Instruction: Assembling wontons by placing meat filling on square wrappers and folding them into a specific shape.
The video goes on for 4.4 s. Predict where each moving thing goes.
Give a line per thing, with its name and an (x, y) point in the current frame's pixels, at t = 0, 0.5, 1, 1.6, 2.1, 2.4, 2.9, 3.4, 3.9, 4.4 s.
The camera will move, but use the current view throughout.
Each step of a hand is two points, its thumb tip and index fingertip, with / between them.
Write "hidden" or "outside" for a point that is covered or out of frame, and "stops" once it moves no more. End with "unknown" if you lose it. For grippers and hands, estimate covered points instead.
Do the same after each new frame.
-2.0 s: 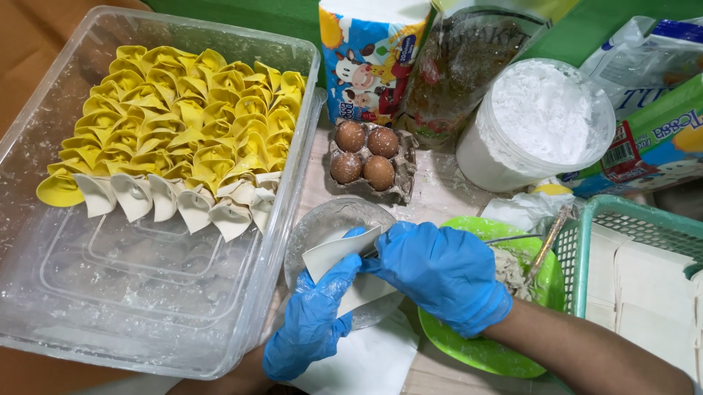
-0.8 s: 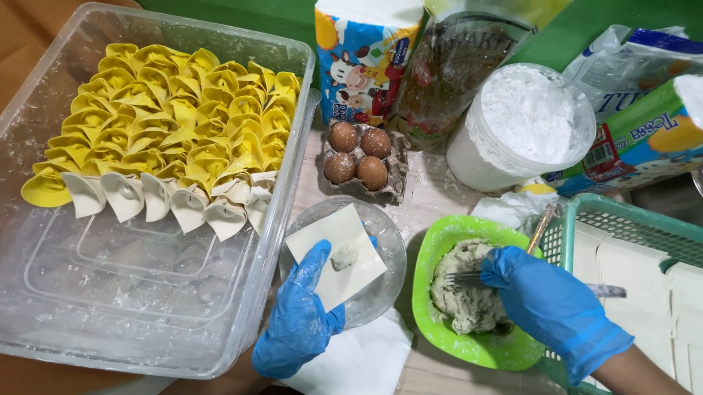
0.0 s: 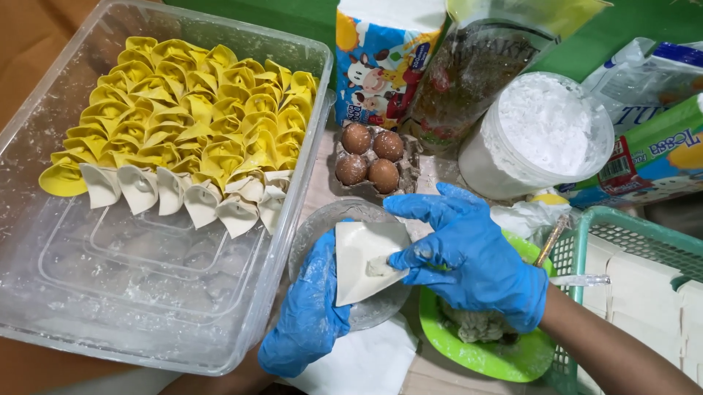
white wonton wrapper: (368, 261) (367, 265) (368, 266) (364, 255) (359, 251) (359, 250) (369, 256) (373, 265) (360, 260) (380, 284)
left hand: (358, 284)/(343, 234) (360, 265)/(364, 234) (358, 267)/(360, 239) (362, 261)/(366, 242) (351, 257)/(352, 227) (366, 261)/(355, 222) (380, 271)/(380, 237) (383, 287)/(385, 242) (347, 259)/(345, 252) (380, 281)/(365, 287)
right hand: (398, 277)/(389, 259) (371, 250)/(380, 236) (361, 242)/(385, 226) (373, 260)/(366, 230) (390, 254)/(384, 218) (393, 236)/(387, 220) (380, 250)/(380, 239) (381, 255)/(387, 245) (383, 238)/(379, 209) (372, 270)/(371, 257)

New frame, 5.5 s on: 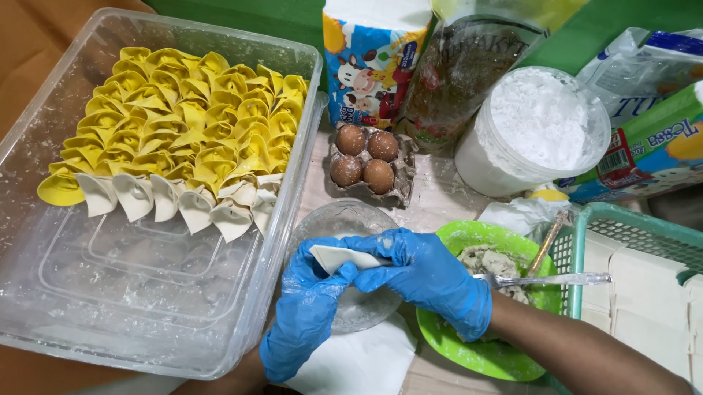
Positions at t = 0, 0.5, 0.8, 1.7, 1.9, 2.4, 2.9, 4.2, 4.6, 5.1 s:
white wonton wrapper: (347, 260) (338, 269) (334, 270) (358, 268) (343, 270) (344, 273) (343, 277) (343, 273) (345, 278) (348, 270)
left hand: (353, 264)/(345, 247) (359, 273)/(349, 254) (378, 277)/(372, 250) (354, 270)/(348, 247) (352, 270)/(361, 254) (356, 269)/(362, 250) (360, 274)/(359, 258) (354, 268)/(351, 254) (361, 273)/(363, 256) (341, 261)/(339, 245)
right hand: (354, 280)/(348, 244) (360, 283)/(351, 255) (355, 281)/(348, 262) (386, 246)/(383, 213) (375, 269)/(373, 257) (363, 290)/(350, 255) (374, 280)/(357, 259) (366, 272)/(363, 248) (362, 284)/(363, 261) (356, 279)/(361, 237)

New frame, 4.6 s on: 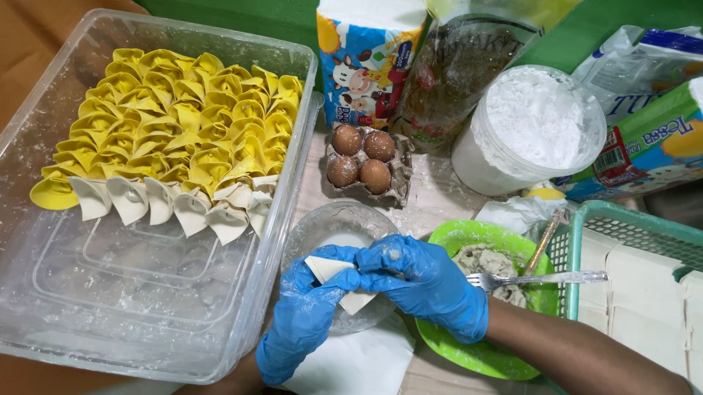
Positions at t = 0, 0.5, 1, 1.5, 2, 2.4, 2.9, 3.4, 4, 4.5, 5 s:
left hand: (358, 274)/(360, 257) (338, 262)/(336, 246) (344, 269)/(344, 253) (348, 268)/(350, 256) (345, 270)/(355, 245) (334, 257)/(340, 226) (345, 266)/(342, 231) (338, 258)/(341, 226) (335, 261)/(338, 227) (344, 265)/(341, 234) (349, 268)/(348, 242)
right hand: (359, 285)/(360, 262) (353, 280)/(357, 238) (354, 277)/(357, 262) (354, 288)/(356, 259) (361, 273)/(355, 262) (367, 247)/(375, 245) (383, 269)/(384, 271) (370, 279)/(341, 258) (363, 255)/(367, 188) (358, 264)/(351, 261) (356, 276)/(354, 259)

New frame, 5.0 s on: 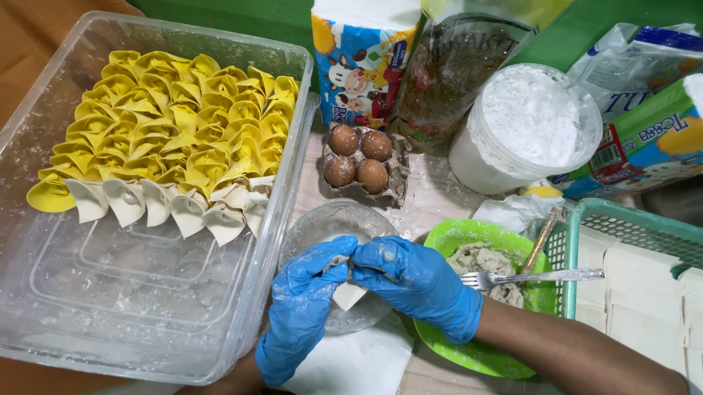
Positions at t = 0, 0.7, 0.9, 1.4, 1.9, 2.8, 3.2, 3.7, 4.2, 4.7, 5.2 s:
white wonton wrapper: (347, 281) (348, 281) (349, 280) (352, 278) (355, 282) (363, 287) (362, 286) (362, 288) (369, 272) (363, 270) (351, 265)
left hand: (346, 269)/(345, 243) (354, 268)/(354, 249) (353, 270)/(359, 265) (338, 276)/(345, 262) (342, 273)/(350, 277) (370, 285)/(370, 288) (366, 287)/(377, 269) (367, 291)/(377, 258) (361, 275)/(365, 249) (350, 267)/(360, 246) (348, 281)/(342, 240)
right hand: (353, 277)/(352, 259) (366, 273)/(361, 268) (366, 275)/(360, 264) (362, 285)/(358, 244) (357, 288)/(350, 241) (363, 272)/(364, 263) (361, 267)/(359, 262) (362, 270)/(357, 257) (373, 243)/(380, 248) (364, 248)/(369, 244) (366, 249)/(382, 244)

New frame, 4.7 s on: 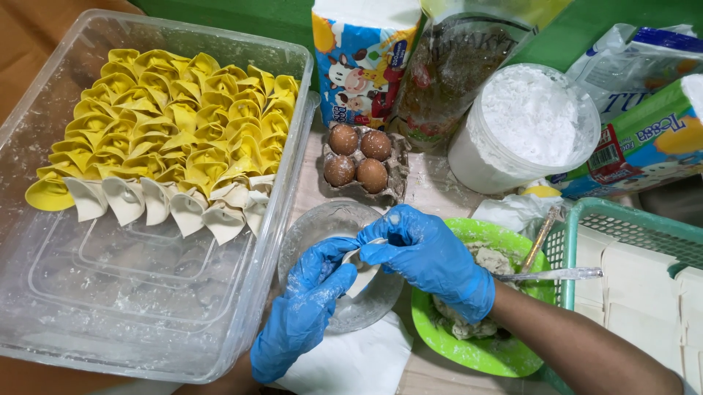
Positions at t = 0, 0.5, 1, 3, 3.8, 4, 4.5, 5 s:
white wonton wrapper: (362, 269) (351, 265) (207, 236) hidden hidden hidden hidden hidden
left hand: (350, 266)/(360, 245) (348, 280)/(342, 238) unknown
right hand: (364, 247)/(369, 243) (366, 248)/(381, 243) (226, 207)/(240, 211) (538, 272)/(535, 256) (565, 284)/(568, 263) (567, 289)/(560, 268) (563, 293)/(560, 266) (561, 287)/(568, 279)

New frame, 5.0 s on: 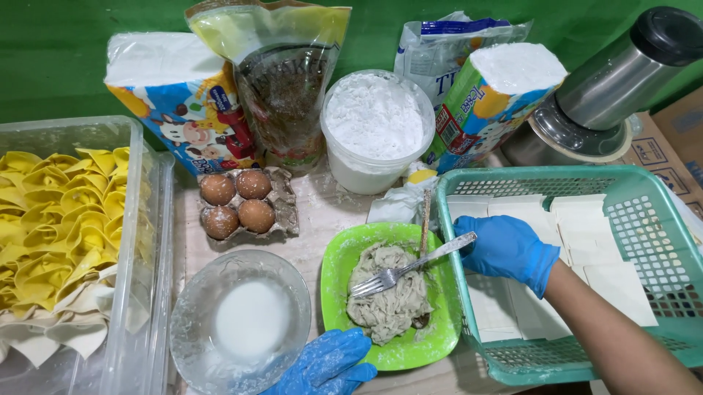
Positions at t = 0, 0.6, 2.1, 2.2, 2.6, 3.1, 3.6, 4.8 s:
white wonton wrapper: hidden (500, 219) (193, 314) (196, 314) (207, 315) (216, 308) (237, 309) (197, 309)
left hand: (310, 366)/(339, 339) outside/(356, 340) (189, 327)/(201, 302) (191, 327)/(213, 304) (174, 339)/(225, 293) (185, 339)/(232, 302) (203, 335)/(258, 306) (162, 340)/(217, 293)
right hand: (463, 254)/(467, 245) (522, 195)/(523, 196) (271, 309)/(242, 285) (266, 331)/(226, 295) (253, 357)/(211, 316) (248, 365)/(208, 321) (247, 327)/(221, 270) (258, 312)/(229, 277)

